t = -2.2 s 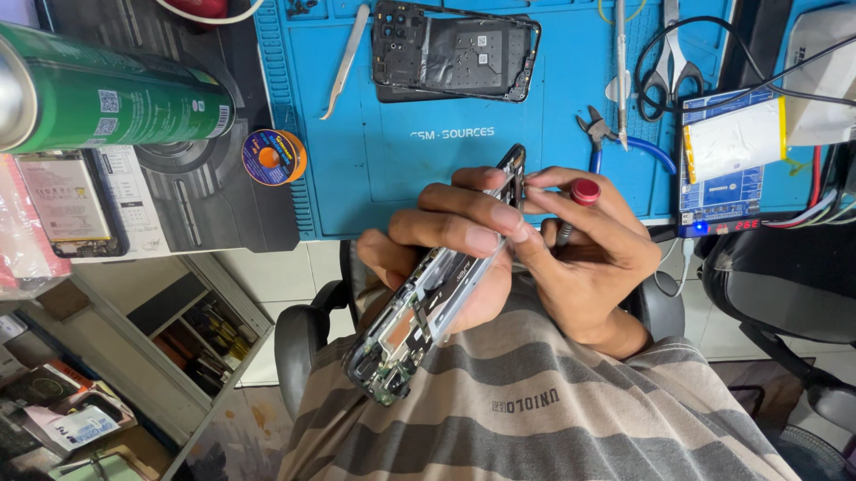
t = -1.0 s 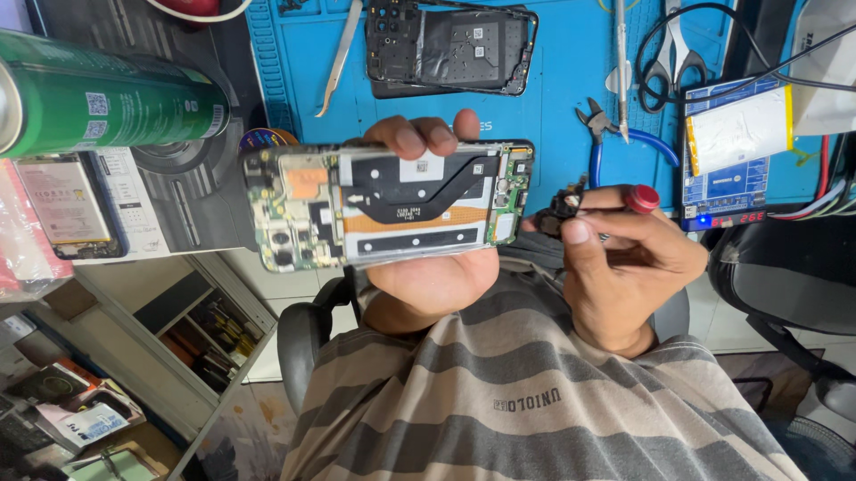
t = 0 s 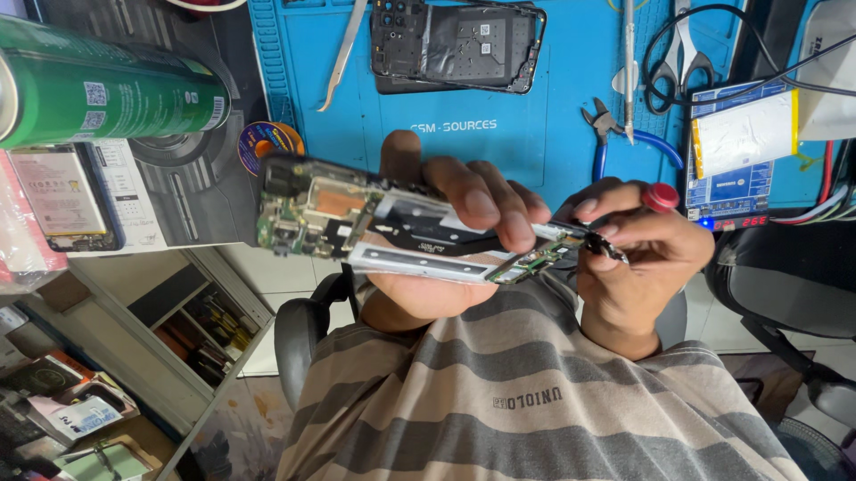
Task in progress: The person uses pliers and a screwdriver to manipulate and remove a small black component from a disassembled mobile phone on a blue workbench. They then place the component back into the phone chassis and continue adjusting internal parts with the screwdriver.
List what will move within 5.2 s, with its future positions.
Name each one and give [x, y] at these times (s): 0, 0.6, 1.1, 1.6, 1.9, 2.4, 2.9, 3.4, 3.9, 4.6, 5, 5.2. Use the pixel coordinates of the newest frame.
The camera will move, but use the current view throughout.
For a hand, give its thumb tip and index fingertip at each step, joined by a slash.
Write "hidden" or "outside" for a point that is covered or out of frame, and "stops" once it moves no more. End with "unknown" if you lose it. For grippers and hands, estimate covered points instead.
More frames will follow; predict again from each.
opened phone chassis: [417, 224] [405, 230] [411, 190] [414, 178] [421, 167] [428, 157] [478, 163] [499, 170] [482, 166] [458, 141] [464, 140] [467, 136]
red-capped precision screwdriver: [649, 207] [591, 183] [569, 172] [598, 170] [618, 176] [630, 178] [643, 193] [649, 215] [670, 230] [658, 199] [656, 201] [653, 209]
small black phone component: [601, 246] [604, 220] [595, 187] [603, 202] [602, 214] [574, 203] [596, 236] [601, 268] [572, 262] [559, 203] stops
tiny round silver part: hidden hidden hidden hidden hidden hidden [542, 251] [538, 272] [533, 260] hidden hidden hidden
left hand: [363, 207]/[427, 158] [361, 208]/[416, 161] [371, 216]/[450, 179] [362, 208]/[458, 161] [372, 176]/[461, 153] [398, 152]/[468, 140] [444, 128]/[504, 139] [473, 133]/[540, 155] [448, 130]/[534, 148] [441, 126]/[489, 119] [440, 120]/[486, 104] [449, 121]/[486, 92]
right hand: [594, 253]/[602, 233] [613, 229]/[600, 222] [616, 194]/[591, 183] [613, 214]/[595, 200] [601, 229]/[598, 211] [577, 218]/[589, 195] [616, 259]/[609, 222] [623, 294]/[615, 254] [585, 287]/[610, 254] [570, 217]/[595, 192] [567, 213]/[596, 191] [563, 220]/[591, 195]

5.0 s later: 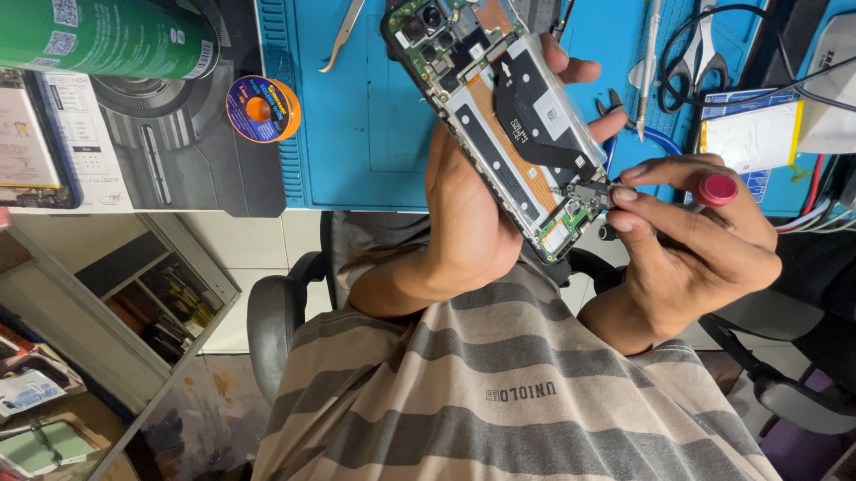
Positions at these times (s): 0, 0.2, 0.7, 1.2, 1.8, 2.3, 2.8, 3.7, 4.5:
opened phone chassis: [500, 118] [502, 114] [494, 121] [477, 146] [473, 142] [467, 161] [460, 198] [455, 195] [456, 252]
red-capped precision screwdriver: [695, 200] [691, 209] [661, 214] [653, 219] [656, 223] [655, 228] [640, 231] [679, 205] [678, 218]
small black phone component: [591, 195] [587, 195] [576, 196] [573, 205] [573, 207] [570, 210] [563, 210] [602, 223] [587, 214]
left hand: [477, 93]/[530, 79] [484, 94]/[528, 66] [469, 116]/[519, 84] [449, 170]/[511, 105] [443, 154]/[520, 115] [441, 174]/[505, 127] [438, 231]/[490, 149] [429, 252]/[470, 139] [427, 248]/[499, 191]
right hand: [597, 206]/[631, 186] [591, 214]/[626, 189] [578, 217]/[610, 185] [569, 222]/[601, 196] [569, 232]/[604, 198] [565, 229]/[602, 201] [555, 236]/[590, 211] [603, 239]/[621, 217] [603, 228]/[617, 212]

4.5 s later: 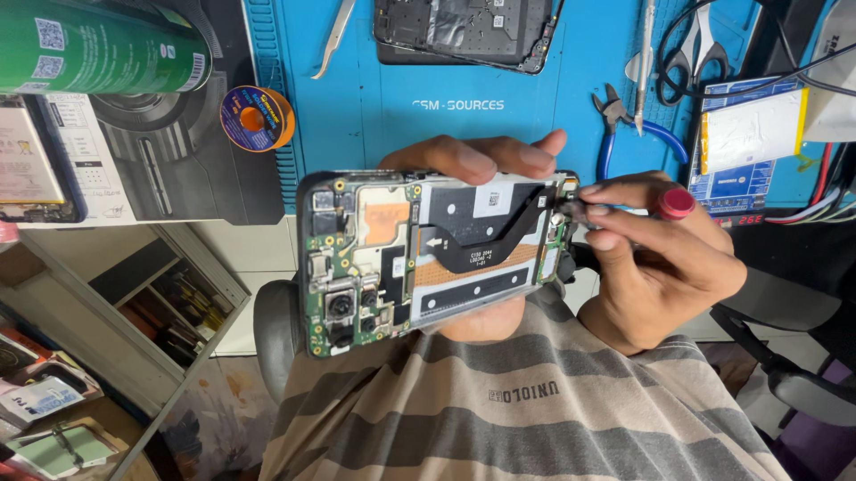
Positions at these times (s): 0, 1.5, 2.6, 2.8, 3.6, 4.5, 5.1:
opened phone chassis: [439, 254] [475, 134] [478, 168] [475, 165] [380, 118] stops
red-capped precision screwdriver: [662, 212] [633, 209] [642, 196] [633, 179] [610, 157] [636, 161] [690, 181]
small black phone component: [572, 211] hidden hidden hidden [525, 163] stops
tiny round silver part: hidden hidden hidden hidden [608, 199] [596, 249] [588, 243]
left hand: [408, 250]/[481, 191] [455, 135]/[528, 106] [451, 205]/[532, 140] [437, 212]/[524, 133] [355, 105]/[391, 51] [348, 113]/[371, 65] [300, 127]/[330, 138]
right hand: [588, 225]/[603, 209] [564, 239]/[577, 209] [562, 221]/[585, 190] [557, 210]/[577, 197] [604, 218]/[605, 201] [613, 256]/[597, 236] [596, 242]/[593, 230]

